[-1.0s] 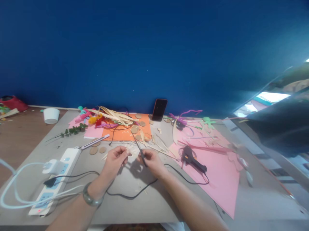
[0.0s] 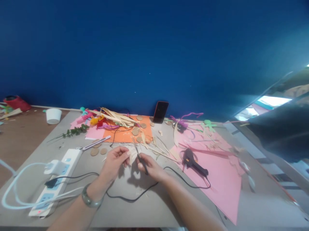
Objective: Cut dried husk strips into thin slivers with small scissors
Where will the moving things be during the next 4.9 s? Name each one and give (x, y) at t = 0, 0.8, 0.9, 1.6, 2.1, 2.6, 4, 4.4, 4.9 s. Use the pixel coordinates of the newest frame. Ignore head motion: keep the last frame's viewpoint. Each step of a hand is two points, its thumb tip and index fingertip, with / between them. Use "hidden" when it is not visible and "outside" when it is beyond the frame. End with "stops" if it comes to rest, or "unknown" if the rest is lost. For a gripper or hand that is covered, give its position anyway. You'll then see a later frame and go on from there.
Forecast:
small black-handled scissors: (139, 157) (134, 162) (134, 162) (135, 162) (143, 151) (144, 153) (136, 161) (136, 161) (139, 157)
pale dried husk strip: (132, 156) (127, 151) (127, 152) (128, 152) (134, 159) (136, 169) (130, 152) stops
left hand: (131, 152)/(129, 153) (126, 148)/(125, 151) (126, 148)/(125, 151) (126, 148)/(125, 151) (134, 153)/(133, 159) (139, 160)/(138, 165) (128, 150)/(127, 153) stops
right hand: (137, 165)/(140, 164) (132, 171)/(137, 171) (132, 171)/(137, 172) (132, 171)/(139, 171) (138, 158)/(140, 160) (139, 161)/(141, 162) (134, 169)/(139, 170) (133, 169)/(140, 170) (135, 163)/(143, 167)

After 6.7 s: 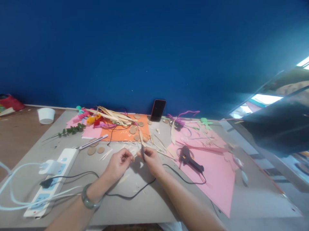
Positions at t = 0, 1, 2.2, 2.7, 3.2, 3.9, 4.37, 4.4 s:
small black-handled scissors: (142, 148) (140, 151) (132, 159) (133, 159) (141, 151) (140, 152) (132, 158) (132, 158)
pale dried husk strip: (135, 155) (130, 156) (126, 150) (125, 152) (136, 165) (134, 164) (126, 153) (126, 152)
left hand: (133, 157)/(131, 159) (130, 152)/(128, 153) (125, 148)/(124, 151) (124, 148)/(123, 151) (137, 162)/(136, 168) (136, 162)/(132, 163) (125, 148)/(123, 150) (125, 147)/(123, 150)
right hand: (137, 153)/(140, 155) (135, 155)/(139, 158) (129, 168)/(135, 169) (129, 166)/(137, 168) (138, 159)/(136, 160) (134, 159)/(138, 160) (130, 168)/(134, 168) (130, 168)/(134, 168)

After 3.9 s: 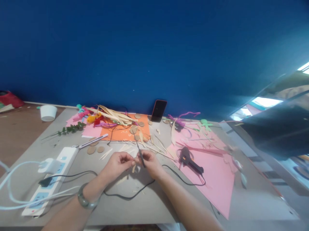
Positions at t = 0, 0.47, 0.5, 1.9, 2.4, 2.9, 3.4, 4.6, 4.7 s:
small black-handled scissors: (140, 153) (133, 159) (132, 159) (133, 159) (134, 159) (136, 157) (136, 157) (133, 161) (133, 161)
pale dried husk strip: (135, 164) (126, 153) (126, 153) (126, 151) (125, 153) (124, 151) (127, 152) (125, 151) (125, 151)
left hand: (136, 162)/(133, 164) (126, 148)/(124, 150) (126, 148)/(124, 150) (125, 148)/(123, 151) (124, 148)/(122, 151) (125, 150)/(119, 152) (126, 150)/(123, 151) (125, 150)/(123, 154) (125, 150)/(123, 155)
right hand: (134, 159)/(139, 160) (131, 168)/(135, 168) (131, 168)/(135, 168) (130, 168)/(135, 169) (131, 168)/(137, 168) (134, 164)/(138, 166) (134, 164)/(138, 166) (131, 169)/(136, 170) (131, 169)/(136, 170)

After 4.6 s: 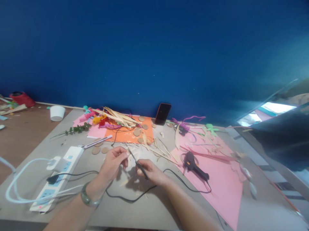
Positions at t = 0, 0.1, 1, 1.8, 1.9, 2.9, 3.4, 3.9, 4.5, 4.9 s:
small black-handled scissors: (137, 164) (137, 164) (138, 162) (145, 155) (146, 152) (147, 152) (137, 162) stops
pale dried husk strip: (129, 153) (129, 153) (129, 153) (133, 156) (135, 156) (134, 162) (132, 155) (130, 153) stops
left hand: (130, 152)/(127, 156) (130, 152)/(127, 157) (130, 152)/(127, 156) (134, 154)/(130, 156) (136, 156)/(132, 157) (137, 160)/(134, 159) (131, 151)/(128, 151) stops
right hand: (135, 171)/(139, 173) (135, 171)/(139, 173) (134, 170)/(141, 171) (140, 159)/(143, 161) (141, 158)/(144, 161) (142, 157)/(145, 160) (135, 169)/(140, 170) (135, 172)/(140, 173) (134, 171)/(141, 173) (133, 169)/(142, 172)

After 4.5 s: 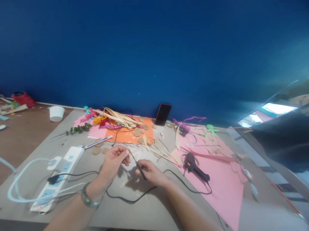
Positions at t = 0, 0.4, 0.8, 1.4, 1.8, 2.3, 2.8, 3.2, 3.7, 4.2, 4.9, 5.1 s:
small black-handled scissors: (137, 163) (137, 163) (139, 162) (138, 163) (139, 163) (138, 164) (139, 163) (138, 164) (139, 161) (142, 157) (141, 160) (141, 162)
pale dried husk strip: (130, 153) (129, 153) (131, 154) (131, 154) (131, 154) (131, 154) (131, 154) (130, 154) (131, 156) (137, 162) (135, 158) (134, 155)
left hand: (130, 151)/(128, 153) (130, 151)/(127, 152) (132, 152)/(129, 155) (131, 152)/(128, 156) (130, 152)/(128, 155) (130, 152)/(127, 156) (130, 152)/(127, 156) (129, 152)/(126, 156) (130, 152)/(128, 156) (137, 159)/(136, 161) (135, 155)/(133, 160) (132, 154)/(131, 157)
right hand: (135, 171)/(142, 173) (134, 170)/(142, 172) (136, 171)/(142, 171) (135, 172)/(142, 173) (135, 172)/(143, 173) (136, 173)/(142, 174) (136, 172)/(143, 174) (137, 173)/(142, 175) (136, 168)/(143, 171) (141, 164)/(145, 169) (138, 166)/(145, 168) (139, 172)/(147, 171)

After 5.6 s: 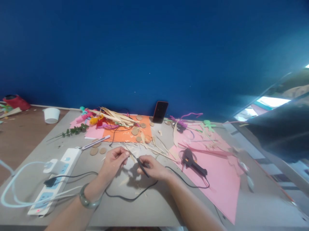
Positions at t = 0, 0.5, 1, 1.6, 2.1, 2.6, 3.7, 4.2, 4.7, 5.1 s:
small black-handled scissors: (138, 160) (139, 161) (140, 157) (141, 156) (142, 155) (140, 156) (135, 160) stops
pale dried husk strip: (131, 155) (130, 154) (132, 155) (137, 160) (134, 160) (133, 157) (127, 150) stops
left hand: (129, 152)/(127, 158) (128, 152)/(126, 158) (130, 154)/(129, 159) (134, 160)/(137, 162) (135, 158)/(133, 159) (131, 154)/(129, 157) (126, 151)/(125, 153) stops
right hand: (137, 171)/(145, 170) (136, 170)/(143, 171) (136, 163)/(142, 166) (139, 165)/(143, 167) (138, 159)/(143, 164) (136, 163)/(141, 165) (133, 169)/(143, 167) stops

